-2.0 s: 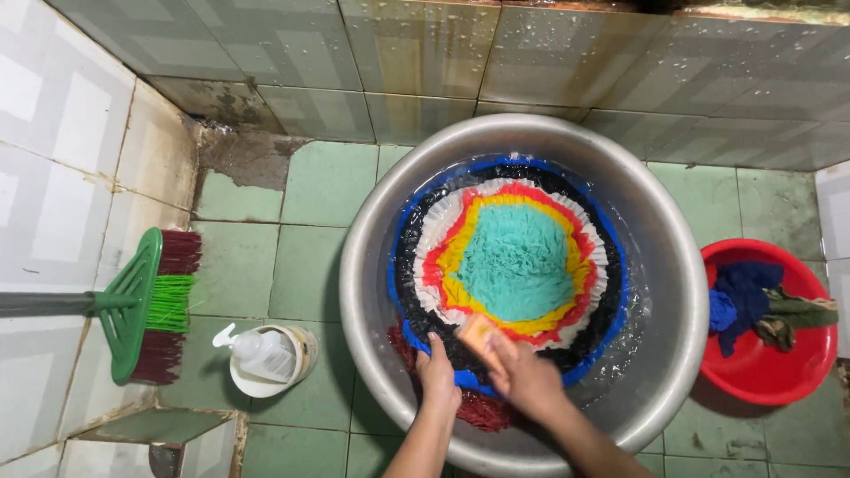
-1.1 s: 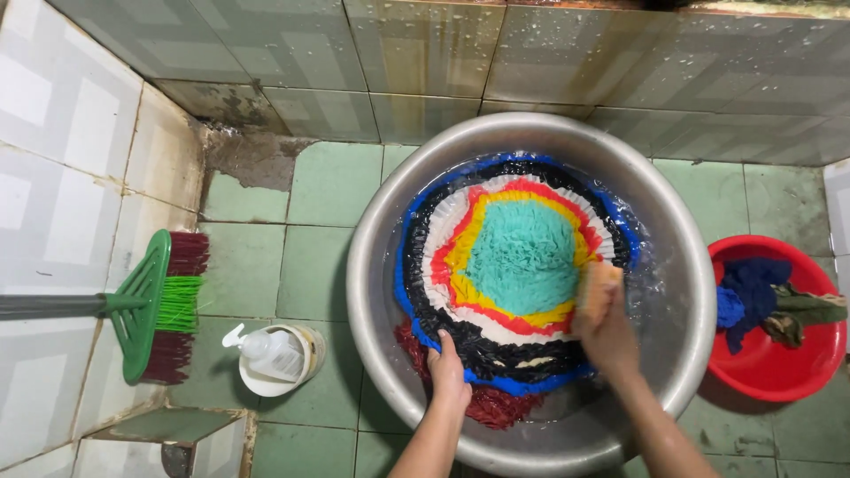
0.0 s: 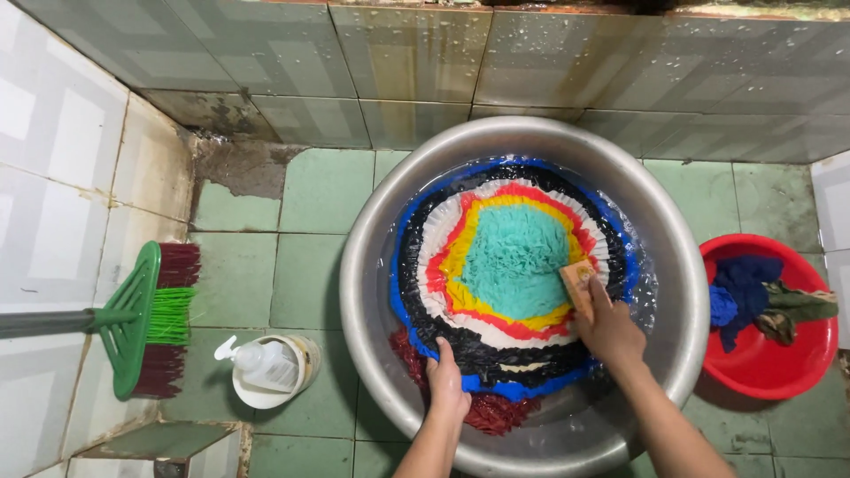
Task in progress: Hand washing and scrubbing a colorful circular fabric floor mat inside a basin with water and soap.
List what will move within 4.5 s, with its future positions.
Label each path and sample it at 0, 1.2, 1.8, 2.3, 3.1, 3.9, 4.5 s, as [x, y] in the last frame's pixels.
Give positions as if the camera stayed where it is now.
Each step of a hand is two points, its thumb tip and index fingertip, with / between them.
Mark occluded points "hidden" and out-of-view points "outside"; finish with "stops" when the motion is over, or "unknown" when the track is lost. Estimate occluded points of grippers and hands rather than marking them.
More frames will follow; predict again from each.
orange scrub brush: [582, 289] [600, 308] [600, 308] [598, 311] [574, 317] [544, 309] [570, 288]
left hand: [439, 338]/[447, 329] [432, 337]/[439, 329] [452, 338]/[457, 328] [488, 356]/[485, 351] [468, 345]/[466, 344] [450, 345]/[448, 342] [451, 346]/[445, 341]
right hand: [567, 317]/[583, 280] [590, 335]/[627, 299] [589, 332]/[621, 300] [585, 334]/[613, 304] [555, 338]/[585, 306] [542, 335]/[547, 301] [562, 312]/[570, 281]

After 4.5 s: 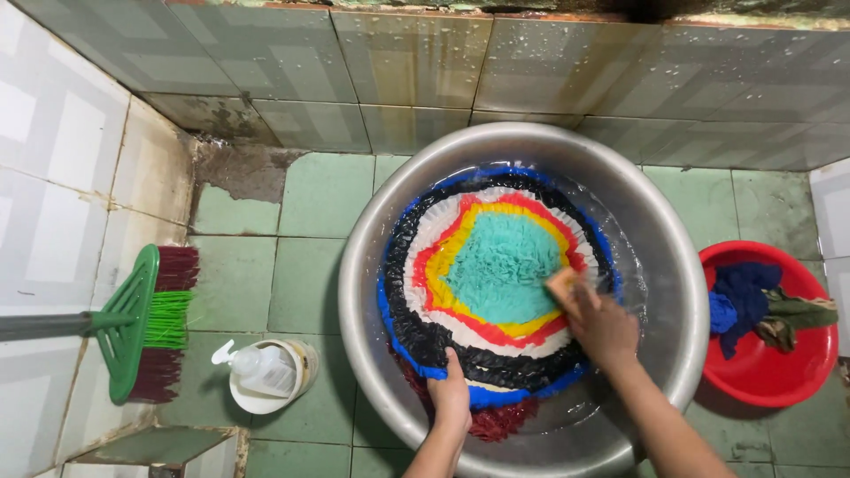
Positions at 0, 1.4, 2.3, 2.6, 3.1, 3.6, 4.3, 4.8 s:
colorful round fabric mat: [499, 276] [501, 275] [524, 301] [612, 258] [530, 266] [514, 269] stops
orange scrub brush: [570, 293] [484, 354] [677, 293] [831, 220] [609, 346] [557, 386] [615, 312] [614, 313]
left hand: [450, 351]/[444, 345] [444, 347]/[446, 353] [459, 303]/[468, 298] [467, 175]/[483, 173] [432, 215]/[456, 210] [429, 334]/[413, 330] [462, 345]/[459, 352] [471, 345]/[471, 335]
right hand: [562, 317]/[570, 286] [508, 375]/[522, 335] [693, 307]/[669, 284] [827, 241]/[805, 214] [609, 372]/[605, 352] [569, 403]/[562, 380] [613, 313]/[603, 311] [609, 317]/[598, 314]

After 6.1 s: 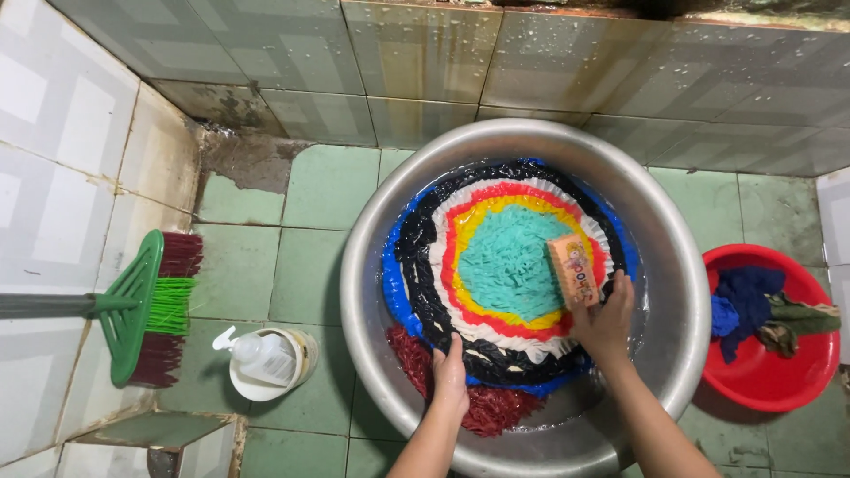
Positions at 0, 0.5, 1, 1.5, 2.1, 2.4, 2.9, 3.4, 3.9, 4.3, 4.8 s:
orange scrub brush: [572, 271] [574, 274] [492, 325] [480, 350] [493, 351] [613, 311] [609, 312] [509, 299] [560, 330] [447, 280] [419, 291]
left hand: [456, 335]/[451, 331] [452, 335]/[452, 335] [435, 333]/[451, 324] [445, 335]/[452, 327] [440, 334]/[449, 327] [441, 333]/[446, 331] [443, 334]/[446, 328] [537, 339]/[511, 297] [552, 354]/[572, 316] [472, 295]/[454, 274] [444, 309]/[438, 277]
right hand: [576, 300]/[620, 274] [567, 306]/[595, 264] [505, 357]/[499, 318] [500, 373]/[506, 330] [501, 379]/[508, 335] [586, 330]/[618, 315] [590, 334]/[621, 319] [571, 341]/[578, 320] [584, 324]/[575, 331] stops

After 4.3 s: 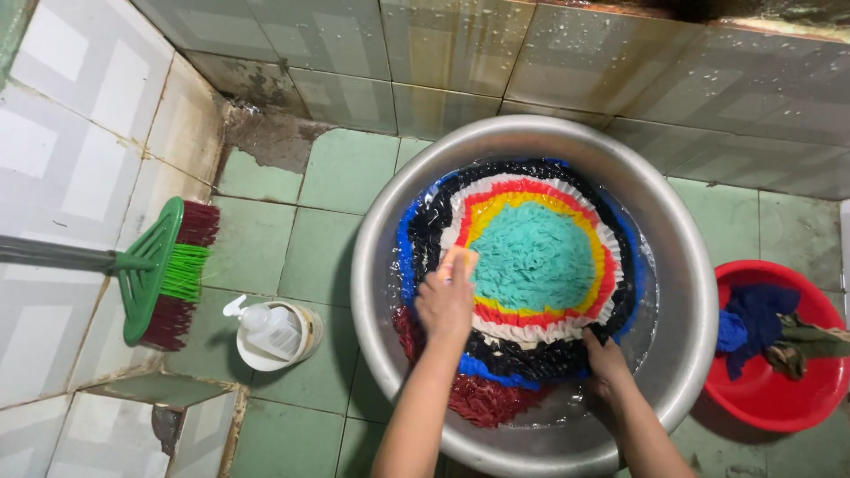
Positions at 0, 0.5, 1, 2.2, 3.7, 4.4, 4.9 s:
orange scrub brush: [456, 270] [427, 278] [449, 265] [441, 257] [567, 335] [534, 298] [584, 295]
left hand: [479, 287]/[463, 264] [450, 298]/[447, 265] [468, 287]/[467, 258] [444, 278]/[453, 247] [536, 347]/[565, 332] [520, 315]/[534, 304] [560, 296]/[569, 270]
right hand: [584, 327]/[579, 325] [585, 330]/[577, 332] [582, 332]/[576, 335] [583, 331]/[581, 333] stops

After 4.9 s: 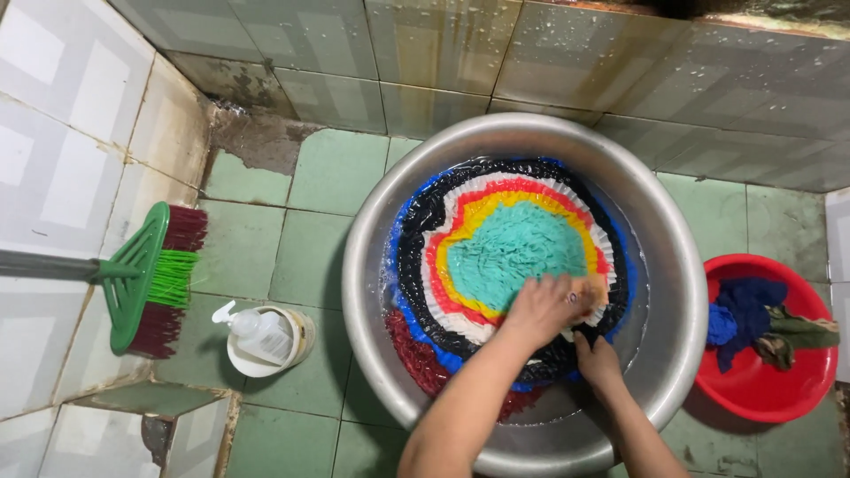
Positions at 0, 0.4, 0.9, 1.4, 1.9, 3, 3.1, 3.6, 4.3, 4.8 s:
orange scrub brush: [579, 295] [409, 244] [467, 241] [580, 321] [461, 278] [446, 287] [449, 283] [475, 279] [549, 345] [592, 335]
left hand: [555, 297]/[563, 270] [432, 250]/[421, 237] [451, 269]/[483, 239] [543, 327]/[578, 315] [471, 302]/[460, 279] [460, 311]/[458, 281] [464, 305]/[451, 274] [482, 297]/[473, 272] [524, 357]/[518, 338] [453, 335]/[428, 337]
right hand: [577, 331]/[578, 336] [576, 330]/[579, 335] [577, 330]/[578, 335] [577, 332]/[581, 333] [572, 330]/[580, 338] [570, 333]/[578, 341] [568, 333]/[577, 342] [517, 396]/[526, 412] [553, 370]/[558, 336] [584, 335]/[577, 336]

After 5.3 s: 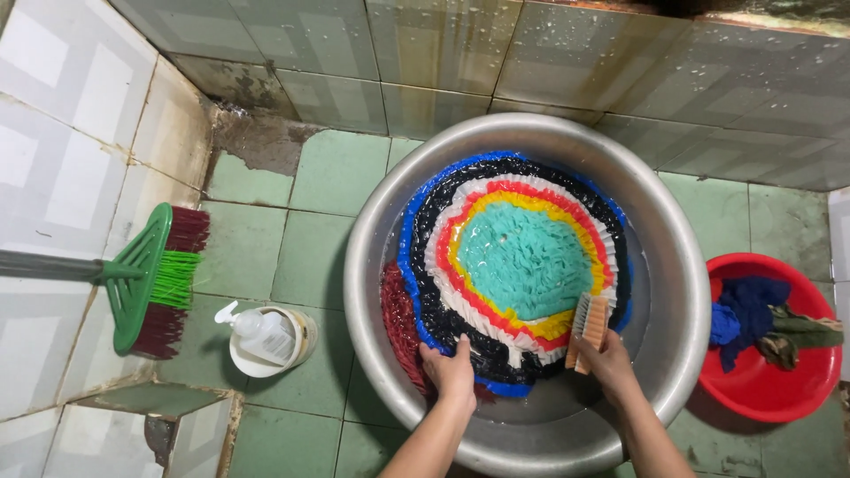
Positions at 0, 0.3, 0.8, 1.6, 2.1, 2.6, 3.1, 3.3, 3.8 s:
orange scrub brush: [587, 333] [581, 332] [580, 332] [609, 317] [524, 310] [517, 322] [502, 331] [613, 299] [567, 284]
left hand: [461, 338]/[425, 340] [454, 330]/[452, 330] [489, 341]/[480, 335] [510, 354]/[505, 350] [480, 316]/[487, 329] [469, 302]/[481, 324] [462, 319]/[470, 331] [463, 331]/[464, 334] [470, 341]/[470, 338]
right hand: [577, 336]/[582, 330] [566, 339]/[578, 332] [564, 340]/[585, 331] [592, 323]/[605, 317] [530, 339]/[540, 298] [522, 349]/[530, 313] [521, 347]/[532, 312] [595, 321]/[615, 289] [560, 312]/[565, 281]

